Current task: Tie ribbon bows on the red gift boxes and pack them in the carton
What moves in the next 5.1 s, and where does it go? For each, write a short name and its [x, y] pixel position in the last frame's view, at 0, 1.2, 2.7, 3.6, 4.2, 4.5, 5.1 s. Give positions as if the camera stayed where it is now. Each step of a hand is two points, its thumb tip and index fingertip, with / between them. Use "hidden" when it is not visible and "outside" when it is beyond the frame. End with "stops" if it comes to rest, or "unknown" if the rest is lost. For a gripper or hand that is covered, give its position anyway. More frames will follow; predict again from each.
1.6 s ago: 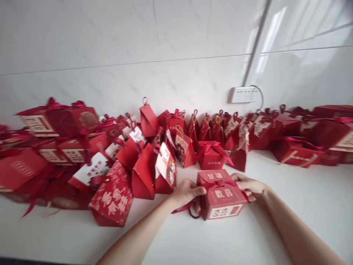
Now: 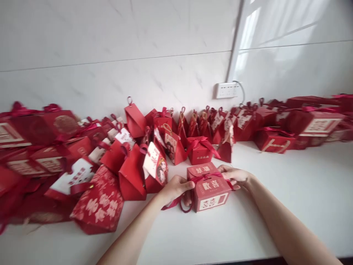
red gift box with ribbon: [208, 187] [210, 186] [181, 243] outside hidden hidden hidden
left hand: [196, 182]/[192, 197] [196, 183]/[192, 197] [154, 237]/[133, 262] [79, 228]/outside [112, 217]/[148, 173] [117, 229]/[143, 165] unknown
right hand: [222, 176]/[223, 182] [222, 176]/[223, 182] [205, 237]/[226, 235] [226, 239]/[216, 220] unknown

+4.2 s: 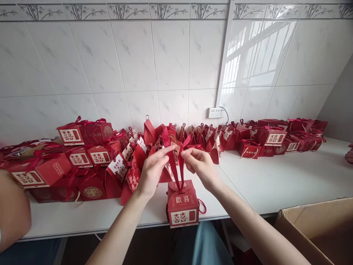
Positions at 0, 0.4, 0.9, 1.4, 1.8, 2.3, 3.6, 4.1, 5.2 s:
red gift box with ribbon: [183, 205] [183, 205] [182, 205] [183, 204] [184, 203] [181, 203] [183, 205] [183, 204] [195, 202]
left hand: [168, 154]/[176, 146] [171, 155]/[175, 142] [172, 157]/[177, 139] [171, 156]/[177, 139] [129, 164]/[130, 165] [172, 200]/[174, 190] [174, 186]/[177, 189] [176, 184]/[177, 188] [189, 184]/[190, 188]
right hand: [179, 152]/[184, 162] [180, 151]/[180, 153] [184, 151]/[185, 155] [185, 151]/[186, 155] [213, 159]/[215, 179] [185, 188]/[181, 192] [185, 189]/[183, 190] [182, 190]/[182, 190] [196, 190]/[199, 191]

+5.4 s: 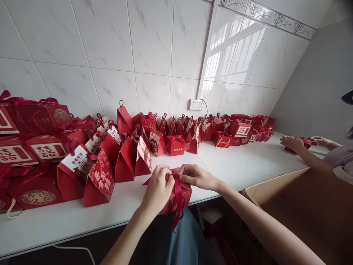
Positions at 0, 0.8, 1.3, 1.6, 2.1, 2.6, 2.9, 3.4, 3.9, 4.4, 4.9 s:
left hand: [170, 174]/[172, 176] [152, 155]/[153, 156] [152, 141]/[147, 136] [147, 141]/[140, 140] [151, 131]/[145, 141] [164, 125]/[163, 129] [164, 124]/[160, 132] [174, 125]/[171, 133] [179, 127]/[177, 133] [188, 131]/[187, 133] [181, 124]/[184, 130]
right hand: [178, 177]/[183, 179] [182, 184]/[183, 182] [173, 170]/[179, 173] [172, 166]/[176, 166] [176, 160]/[176, 163] [183, 139]/[176, 138] [187, 135]/[184, 138] [183, 128]/[182, 134] [186, 125]/[184, 131] [187, 123]/[187, 128] [191, 131]/[194, 133]

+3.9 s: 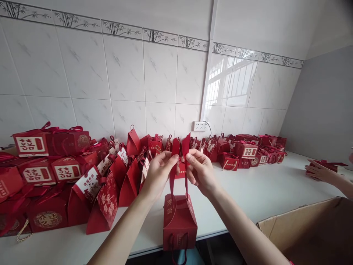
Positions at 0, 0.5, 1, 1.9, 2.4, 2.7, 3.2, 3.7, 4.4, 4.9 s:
red gift box with ribbon: [180, 222] [181, 220] [181, 221] [182, 220] [184, 219] stops
left hand: [180, 154]/[179, 159] [188, 158]/[187, 159] [182, 151]/[185, 156] [182, 152]/[188, 157] [180, 154]/[184, 159] [175, 156]/[180, 159] [145, 189]/[145, 196] [144, 208]/[141, 219] [176, 209]/[167, 224] [172, 206]/[163, 218]
right hand: [186, 153]/[185, 158] [186, 152]/[187, 155] [190, 159]/[193, 160] [182, 169]/[183, 163] [186, 167]/[181, 161] [200, 158]/[197, 154] [233, 189]/[237, 187] [241, 217]/[241, 207] [200, 213]/[207, 229] [203, 208]/[210, 219]

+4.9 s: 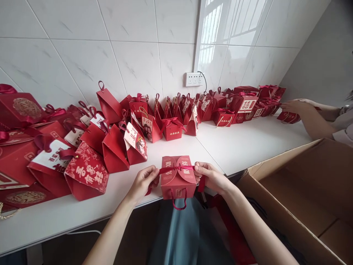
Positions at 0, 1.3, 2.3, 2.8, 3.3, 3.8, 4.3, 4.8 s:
left hand: [161, 169]/[154, 180] [162, 170]/[155, 181] [168, 160]/[166, 157] [162, 170]/[160, 164] [170, 151]/[175, 152] [167, 148]/[166, 151] [164, 162]/[166, 162] [173, 166]/[171, 166]
right hand: [194, 166]/[201, 174] [192, 163]/[196, 171] [169, 160]/[172, 159] [172, 161]/[171, 163] [174, 162]/[169, 165] [172, 163]/[167, 165] [173, 161]/[170, 164] [174, 161]/[173, 163]

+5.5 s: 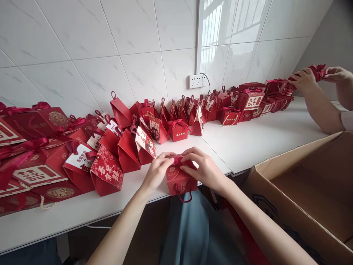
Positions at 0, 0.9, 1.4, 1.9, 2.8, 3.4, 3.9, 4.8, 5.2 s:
red gift box with ribbon: [181, 177] [182, 176] [182, 175] [181, 174] [180, 175] [180, 175] [180, 174] [175, 173] [173, 175]
left hand: [173, 158]/[180, 158] [170, 164]/[170, 168] [168, 170]/[168, 170] [171, 172]/[171, 172] [167, 165]/[166, 174] [165, 164]/[164, 175] [163, 164]/[164, 172] [164, 174]/[159, 168] [153, 171]/[153, 170]
right hand: [183, 165]/[181, 164] [193, 161]/[187, 167] [194, 164]/[194, 164] [184, 161]/[194, 172] [188, 162]/[194, 171] [192, 162]/[198, 171] [194, 162]/[198, 171] [200, 167]/[197, 157] [202, 165]/[198, 169]

